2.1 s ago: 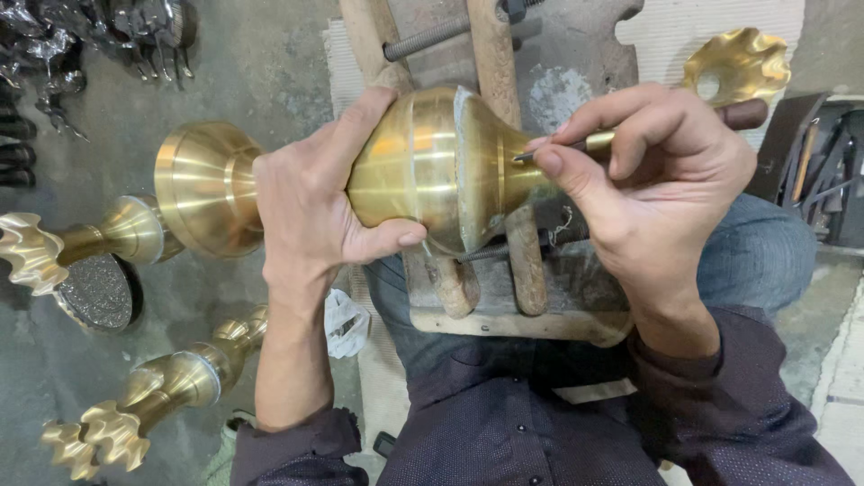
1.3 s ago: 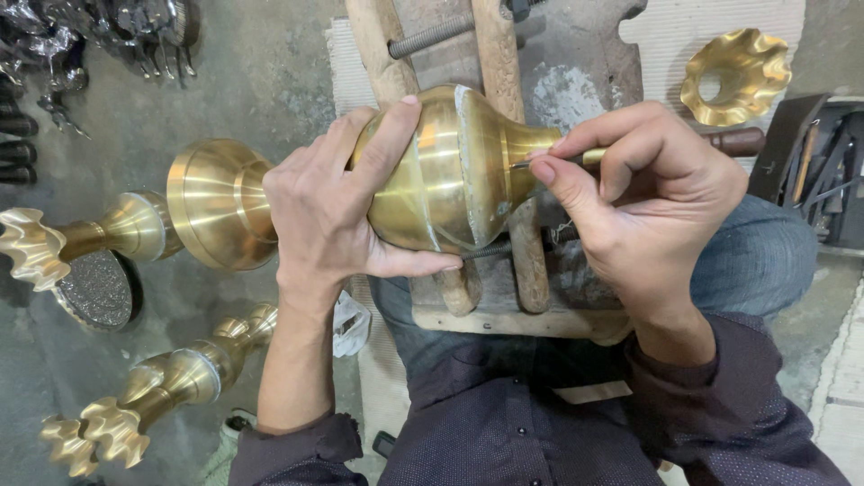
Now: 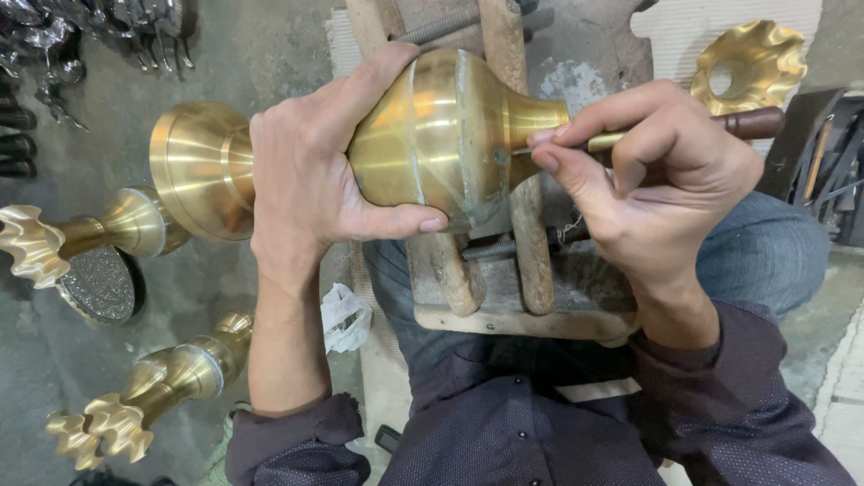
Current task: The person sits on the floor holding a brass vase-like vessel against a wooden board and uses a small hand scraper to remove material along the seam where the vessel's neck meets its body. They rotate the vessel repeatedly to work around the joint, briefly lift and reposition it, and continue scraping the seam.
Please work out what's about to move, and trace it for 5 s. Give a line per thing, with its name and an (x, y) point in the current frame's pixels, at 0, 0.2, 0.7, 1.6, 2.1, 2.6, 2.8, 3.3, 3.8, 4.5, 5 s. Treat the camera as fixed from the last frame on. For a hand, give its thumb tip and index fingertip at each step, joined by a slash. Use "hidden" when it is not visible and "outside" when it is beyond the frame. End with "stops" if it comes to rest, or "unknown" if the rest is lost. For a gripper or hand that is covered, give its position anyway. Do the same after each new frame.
brass vase with round body and short neck: (378, 147) (376, 143) (394, 183) (398, 188) (394, 181) (389, 169) (387, 165) (383, 162) (380, 156) (393, 186) (394, 184)
hand scraper with brown wooden handle: (648, 136) (645, 131) (651, 146) (649, 167) (650, 163) (649, 154) (649, 155) (650, 150) (649, 144) (651, 146) (649, 159)
left hand: (447, 216)/(401, 56) (448, 212)/(402, 56) (453, 226)/(406, 105) (490, 252)/(429, 110) (486, 246)/(420, 104) (481, 232)/(418, 89) (483, 228)/(419, 87) (472, 212)/(419, 75) (463, 201)/(417, 70) (474, 270)/(394, 117) (478, 265)/(392, 109)
right hand: (553, 148)/(615, 185) (547, 140)/(614, 179) (562, 152)/(625, 169) (559, 169)/(620, 205) (558, 168)/(625, 205) (557, 160)/(627, 193) (557, 159)/(625, 199) (558, 155)/(617, 194) (554, 155)/(618, 190) (565, 149)/(626, 176) (558, 157)/(611, 196)

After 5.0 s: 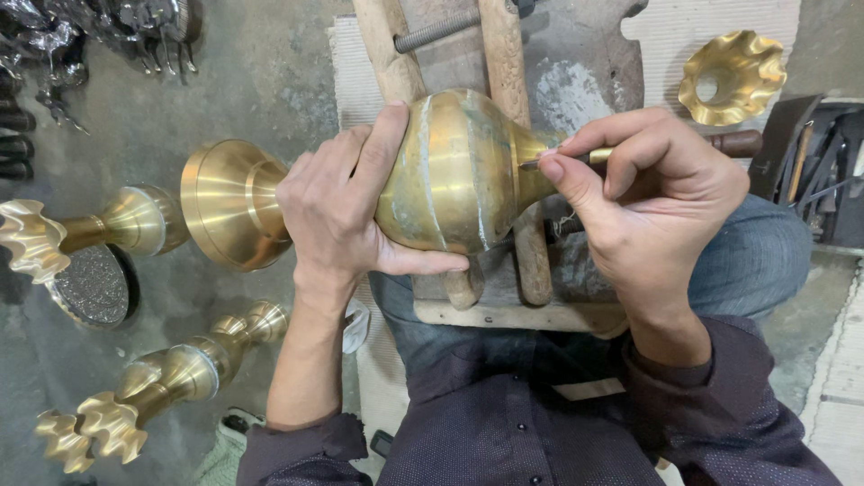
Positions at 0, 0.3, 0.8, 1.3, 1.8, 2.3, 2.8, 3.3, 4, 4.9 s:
brass vase with round body and short neck: (396, 180) (394, 176) (387, 170) (383, 166) (381, 163) (391, 180) (395, 191) (402, 208) (403, 207) (399, 199)
hand scraper with brown wooden handle: (640, 154) (639, 154) (637, 148) (633, 141) (633, 142) (687, 139) (656, 157) (656, 177) (653, 179) (649, 168)
left hand: (477, 259)/(395, 107) (477, 252)/(393, 99) (473, 242)/(391, 97) (469, 230)/(388, 95) (456, 227)/(388, 91) (474, 257)/(393, 103) (479, 273)/(396, 119) (479, 286)/(406, 156) (483, 290)/(410, 157) (481, 284)/(401, 137)
right hand: (554, 153)/(605, 189) (553, 163)/(606, 199) (547, 156)/(607, 193) (542, 151)/(605, 187) (543, 149)/(606, 189) (591, 146)/(653, 172) (569, 168)/(609, 179) (570, 180)/(595, 183) (564, 184)/(589, 188) (561, 173)/(585, 179)

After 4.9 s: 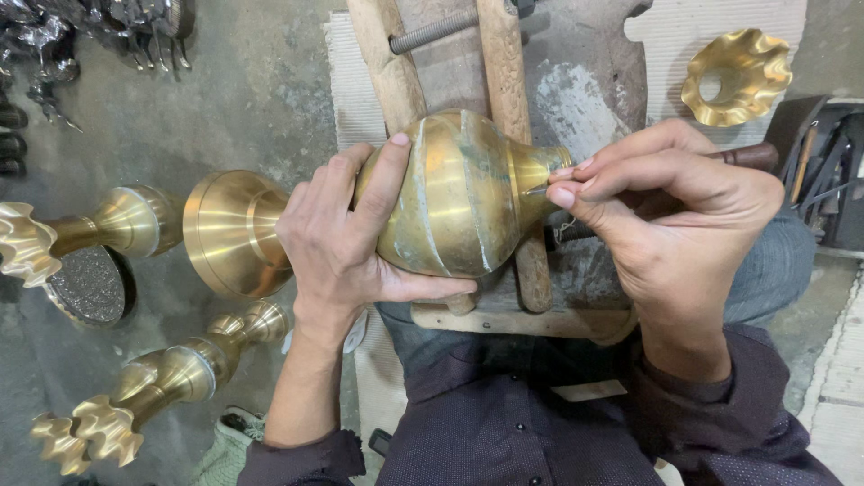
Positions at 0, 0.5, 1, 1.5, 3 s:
left hand: (480, 288)/(398, 140) (480, 284)/(398, 133) (481, 279)/(398, 121) (480, 275)/(396, 118) (488, 287)/(436, 128)

